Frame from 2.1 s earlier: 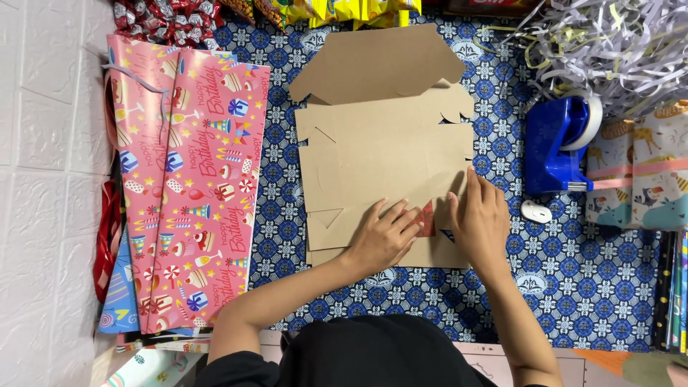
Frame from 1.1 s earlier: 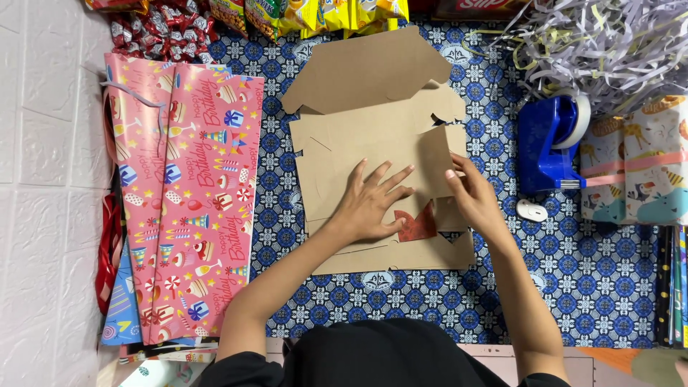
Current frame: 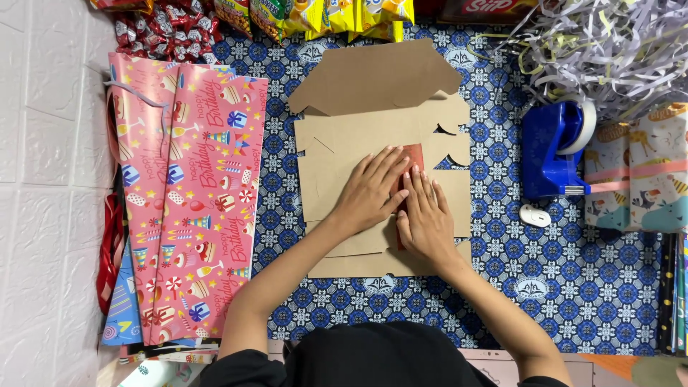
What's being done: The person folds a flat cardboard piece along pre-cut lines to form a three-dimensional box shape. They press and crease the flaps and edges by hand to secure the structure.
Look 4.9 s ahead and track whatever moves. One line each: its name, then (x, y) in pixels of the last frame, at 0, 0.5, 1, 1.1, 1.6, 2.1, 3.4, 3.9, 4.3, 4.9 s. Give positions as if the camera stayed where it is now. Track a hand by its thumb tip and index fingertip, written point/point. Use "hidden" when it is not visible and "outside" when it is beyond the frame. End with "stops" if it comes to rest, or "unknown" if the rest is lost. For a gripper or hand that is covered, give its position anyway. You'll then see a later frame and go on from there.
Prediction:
left hand: (408, 192)/(409, 160) (416, 211)/(411, 170) (411, 213)/(410, 172) stops
right hand: (400, 212)/(405, 175) (405, 209)/(414, 173) (423, 185)/(423, 166) (420, 184)/(423, 165) (420, 175)/(421, 149) (424, 188)/(424, 172) (423, 172)/(421, 154) (424, 195)/(425, 181) (427, 214)/(425, 199) (428, 228)/(425, 214)

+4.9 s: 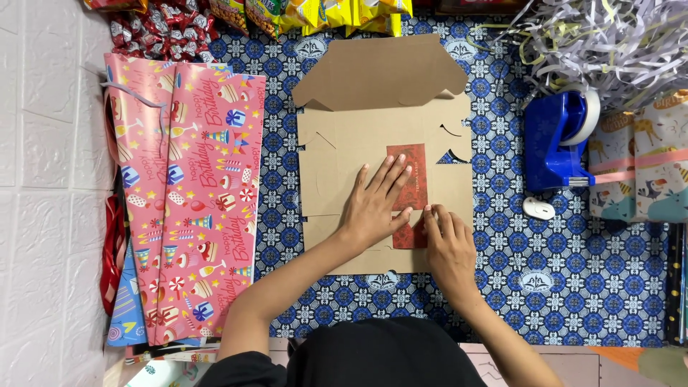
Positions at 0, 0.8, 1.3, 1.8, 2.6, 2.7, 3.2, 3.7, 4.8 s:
die-cut cardboard box blank with red printed side: (384, 159) (382, 176) (384, 194) (384, 181) (386, 178) stops
left hand: (410, 211)/(410, 167) (415, 221)/(410, 188) (406, 215)/(414, 183) (404, 181)/(411, 147) (405, 179)/(411, 145) (405, 178)/(410, 144) (407, 176)/(408, 142) (407, 176)/(408, 143) (402, 175)/(395, 155)
right hand: (431, 224)/(427, 209) (449, 207)/(449, 206) (456, 172)/(464, 159) (453, 176)/(472, 154) (454, 169)/(467, 146) (454, 166)/(468, 142) (455, 157)/(468, 139) (459, 154)/(469, 140) (408, 174)/(416, 144)

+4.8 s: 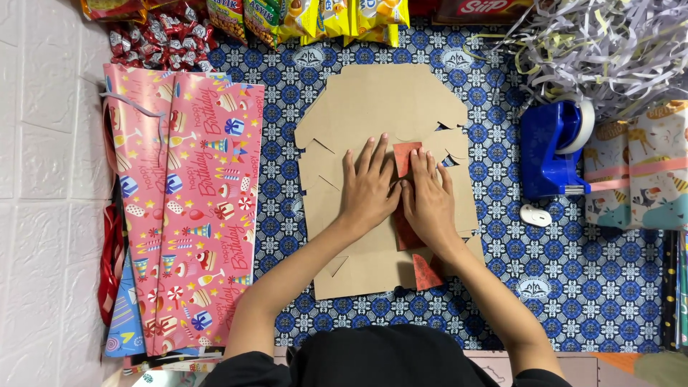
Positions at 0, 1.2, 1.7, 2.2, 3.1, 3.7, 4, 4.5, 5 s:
die-cut cardboard box blank with red printed side: (383, 184) (381, 184) (382, 182) (382, 184) (387, 197) (377, 195) stops
left hand: (400, 184)/(393, 163) (405, 189)/(408, 155) (405, 188)/(406, 153) (405, 190)/(407, 155) (412, 199)/(412, 164) (406, 170)/(403, 150) (406, 159)/(413, 121) stops
right hand: (406, 182)/(414, 153) (414, 168)/(419, 146) (420, 170)/(420, 156) (424, 190)/(425, 176) (459, 127)/(463, 125) (417, 145)/(421, 120) (409, 155)/(412, 125) (409, 160)/(408, 127) (419, 135)/(416, 112)

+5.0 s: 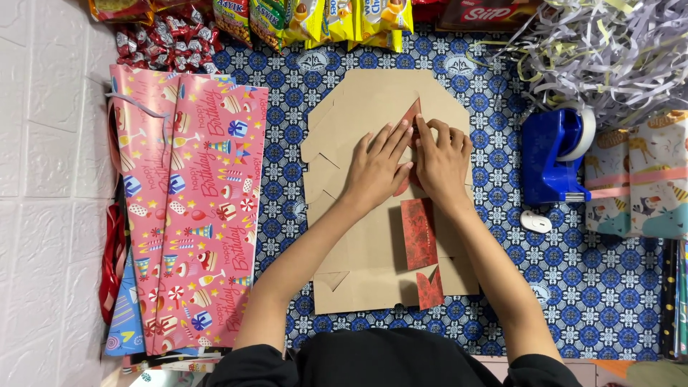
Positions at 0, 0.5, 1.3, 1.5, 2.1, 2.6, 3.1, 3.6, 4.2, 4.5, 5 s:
left hand: (410, 165)/(411, 130) (407, 166)/(411, 131) (409, 164)/(411, 129) (410, 165)/(410, 130) (410, 165)/(411, 129) (410, 165)/(412, 130) (410, 166)/(412, 131) (409, 166)/(412, 132) (410, 166)/(410, 131) (379, 135)/(389, 120) (326, 153)/(305, 132)
right hand: (421, 141)/(418, 118) (419, 125)/(420, 104) (424, 144)/(422, 127) (428, 155)/(424, 138) (437, 179)/(427, 163) (431, 178)/(427, 160) (426, 153)/(424, 136) (424, 126)/(419, 107) (429, 152)/(424, 137) (424, 163)/(437, 134) (420, 157)/(434, 139)

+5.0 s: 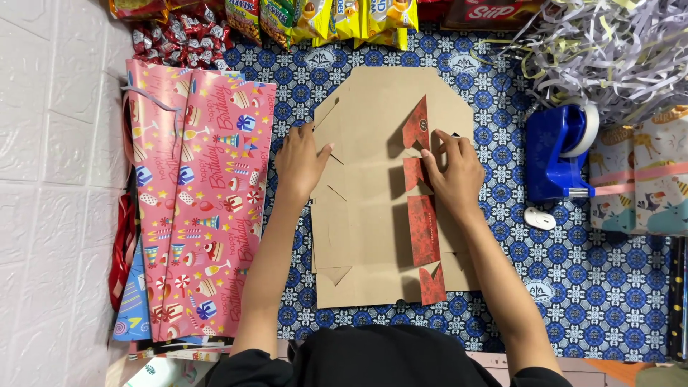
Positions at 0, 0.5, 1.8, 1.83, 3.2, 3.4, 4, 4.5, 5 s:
left hand: (331, 146)/(311, 125) (329, 132)/(322, 118) (380, 152)/(358, 118) (380, 151)/(358, 118) (380, 154)/(355, 118) (380, 155)/(355, 123) (379, 174)/(356, 140) (385, 176)/(360, 141) (381, 176)/(355, 144)
right hand: (423, 151)/(438, 133) (426, 144)/(432, 136) (424, 148)/(431, 134) (424, 148)/(431, 134) (342, 114)/(346, 100) (342, 117)/(345, 97) (348, 132)/(345, 94) (344, 136)/(343, 119) (344, 137)/(342, 125)

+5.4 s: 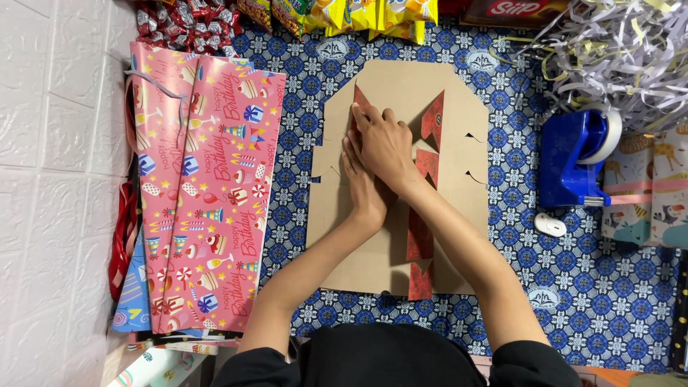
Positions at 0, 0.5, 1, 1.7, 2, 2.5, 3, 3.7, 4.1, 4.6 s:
left hand: (391, 173)/(363, 140) (398, 182)/(363, 140) (403, 167)/(376, 124) (397, 192)/(366, 159) (393, 198)/(362, 165) (386, 190)/(361, 158) (378, 194)/(355, 165) (322, 159)/(306, 127) (341, 163)/(337, 136) (334, 151)/(314, 117)
right hand: (353, 132)/(355, 108) (356, 129)/(357, 94) (370, 111)/(358, 93) (368, 110)/(359, 95) (364, 112)/(357, 94) (363, 140)/(354, 131) (369, 158)/(354, 147) (366, 152)/(353, 135) (376, 156)/(358, 130) (385, 154)/(368, 132)

